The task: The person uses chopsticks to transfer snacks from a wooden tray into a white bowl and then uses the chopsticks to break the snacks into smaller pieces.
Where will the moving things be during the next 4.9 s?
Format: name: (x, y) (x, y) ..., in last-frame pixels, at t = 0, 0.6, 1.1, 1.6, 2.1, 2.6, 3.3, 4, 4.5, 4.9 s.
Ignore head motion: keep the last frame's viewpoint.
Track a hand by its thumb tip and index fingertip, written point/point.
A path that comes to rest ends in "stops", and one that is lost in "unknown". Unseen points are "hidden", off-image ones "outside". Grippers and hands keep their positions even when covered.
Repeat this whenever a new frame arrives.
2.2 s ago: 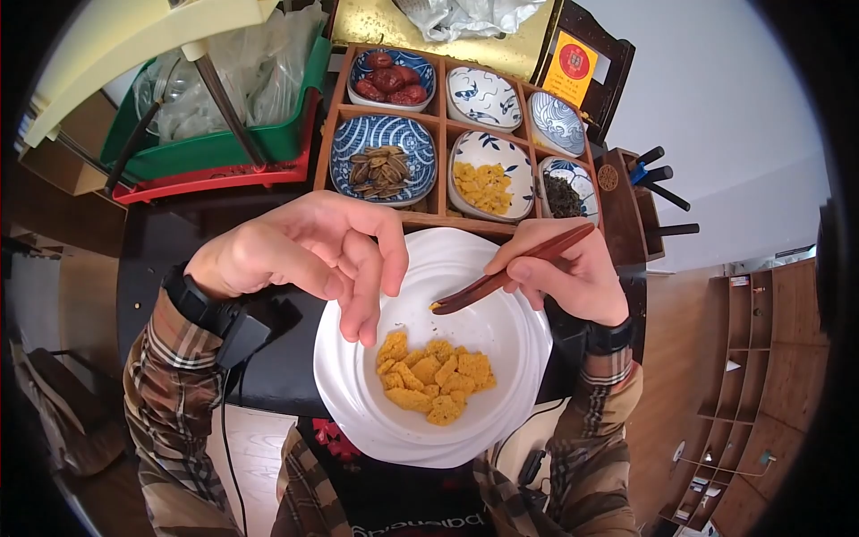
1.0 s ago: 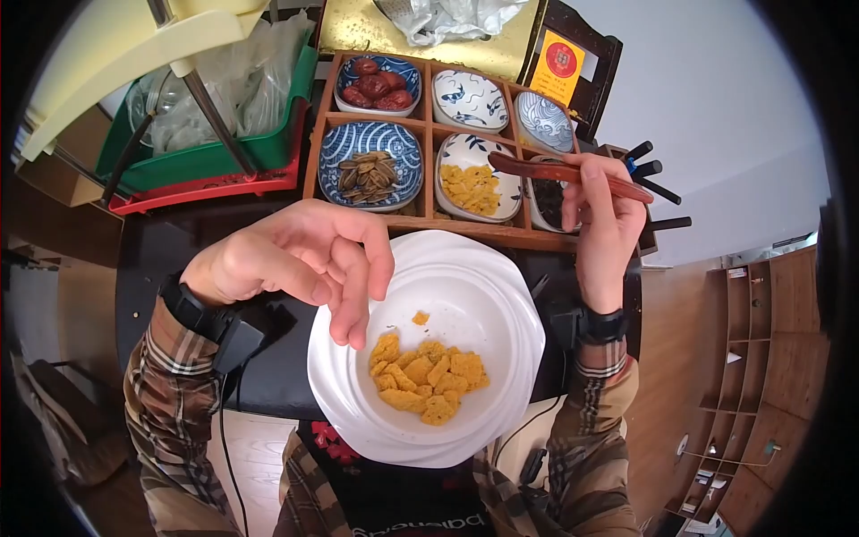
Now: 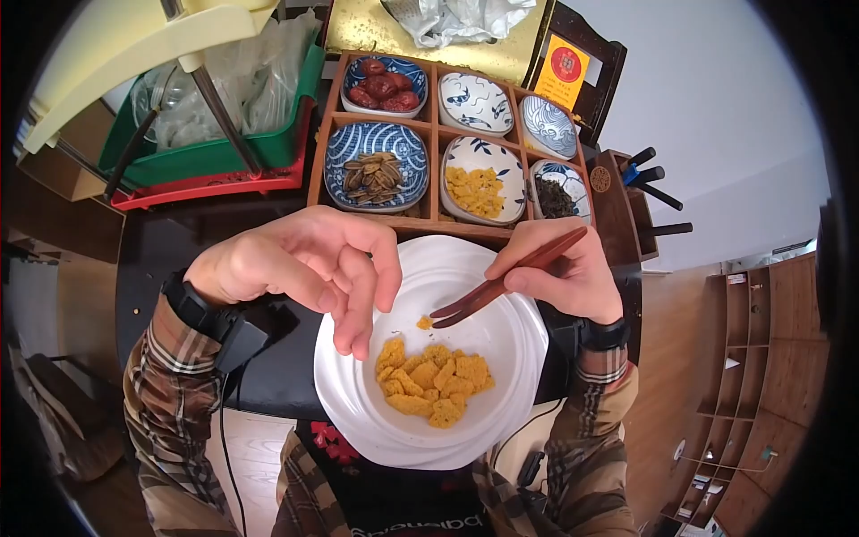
reddish-brown wooden chopstick tongs: (510, 279) (500, 298) (501, 302) (498, 308) (496, 312) (513, 293) (502, 294) (528, 249) (525, 191) (530, 198)
right hand: (507, 283)/(496, 271) (497, 314)/(483, 297) (499, 325)/(485, 301) (503, 331)/(485, 306) (502, 337)/(482, 309) (503, 305)/(497, 288) (496, 308)/(485, 292) (529, 247)/(518, 229) (525, 198)/(517, 180) (528, 202)/(523, 185)

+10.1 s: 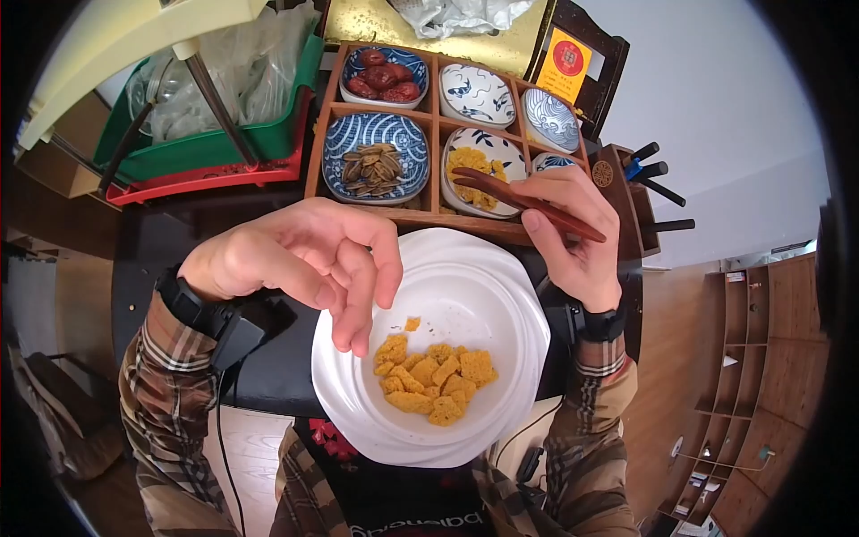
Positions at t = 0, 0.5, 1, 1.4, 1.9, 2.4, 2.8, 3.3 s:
reddish-brown wooden chopstick tongs: (529, 204) (530, 191) (540, 184) (540, 219) (498, 273) (512, 267) (511, 275) (493, 298)
small yellow snack piece: hidden hidden (467, 169) (450, 239) (424, 313) stops
right hand: (526, 212)/(522, 188) (529, 195)/(526, 176) (537, 190)/(536, 172) (558, 213)/(542, 202) (502, 275)/(488, 266) (511, 262)/(502, 259) (509, 272)/(501, 268) (497, 311)/(484, 287)

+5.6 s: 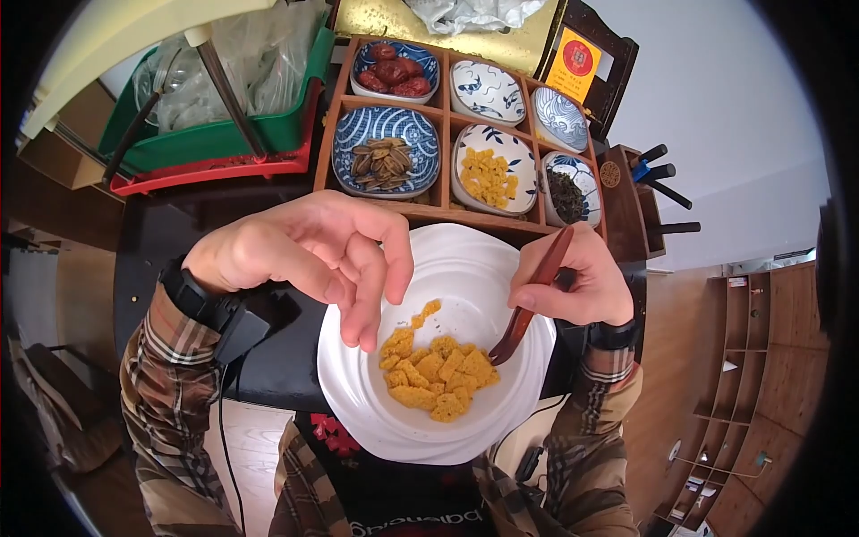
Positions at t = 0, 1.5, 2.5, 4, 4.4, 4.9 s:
reddish-brown wooden chopstick tongs: (532, 295) (511, 288) (514, 278) (510, 286) (570, 208) (571, 172)
right hand: (516, 298)/(519, 295) (510, 305)/(498, 287) (513, 282)/(503, 274) (511, 290)/(498, 285) (593, 185)/(569, 189) (584, 163)/(571, 155)

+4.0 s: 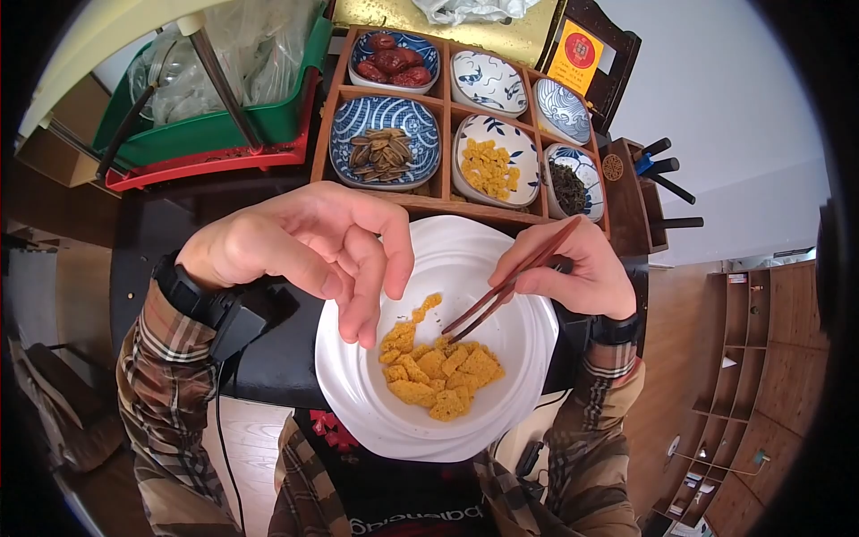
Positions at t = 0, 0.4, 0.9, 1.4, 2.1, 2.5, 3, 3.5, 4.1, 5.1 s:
reddish-brown wooden chopstick tongs: (513, 281) (574, 201) (575, 164) (573, 166) (572, 164) (560, 173) (550, 177) (549, 173) (582, 176) (563, 179)
left hand: (329, 308)/(387, 288) (332, 308)/(389, 288) (329, 311)/(387, 290) (329, 311)/(387, 290) (335, 310)/(386, 291) (334, 311)/(385, 293) (332, 308)/(387, 290) (333, 309)/(386, 289) (337, 311)/(388, 293) (324, 316)/(386, 308)
right hand: (514, 284)/(500, 280) (598, 177)/(573, 181) (589, 155)/(574, 147) (578, 163)/(562, 153) (579, 160)/(567, 150) (567, 171)/(555, 154) (549, 181)/(542, 161) (547, 181)/(542, 160) (587, 168)/(576, 162) (561, 178)/(556, 161)

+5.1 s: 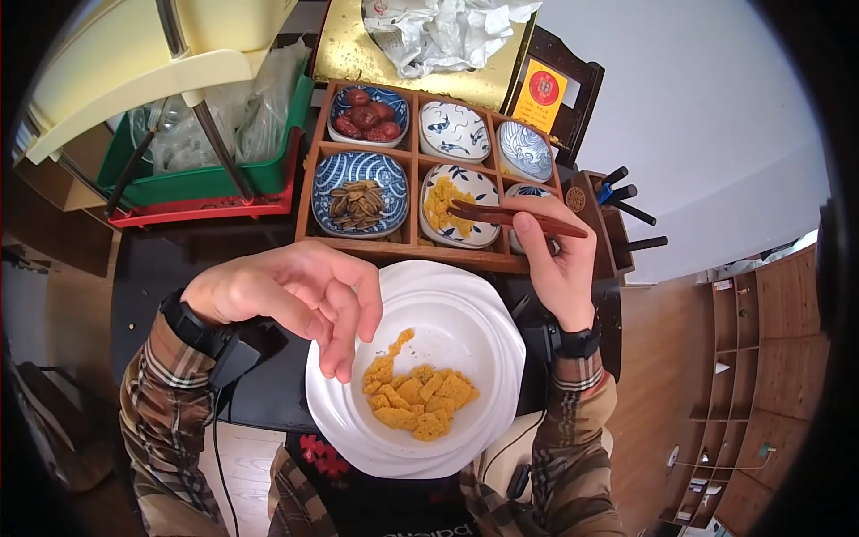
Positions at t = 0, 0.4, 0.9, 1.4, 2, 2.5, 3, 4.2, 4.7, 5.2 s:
reddish-brown wooden chopstick tongs: (518, 219) (507, 223) (501, 211) (517, 174) (518, 196) (542, 166) (513, 176) (505, 174) (513, 180) (509, 246)
small yellow snack piece: hidden hidden hidden hidden hidden hidden hidden hidden (455, 181) (431, 284)
left hand: (312, 345)/(362, 339) (313, 344)/(361, 336) (315, 342)/(361, 336) (321, 342)/(359, 336) (317, 297)/(353, 318) (306, 297)/(349, 314) (306, 299)/(345, 318) (307, 301)/(345, 317) (308, 302)/(344, 320) (308, 293)/(345, 314)
right hand: (517, 218)/(511, 203) (505, 226)/(500, 209) (501, 219)/(498, 200) (515, 175)/(521, 141) (513, 209)/(523, 162) (536, 176)/(538, 145) (499, 188)/(499, 171) (495, 183)/(497, 163) (497, 195)/(504, 172) (511, 256)/(517, 225)

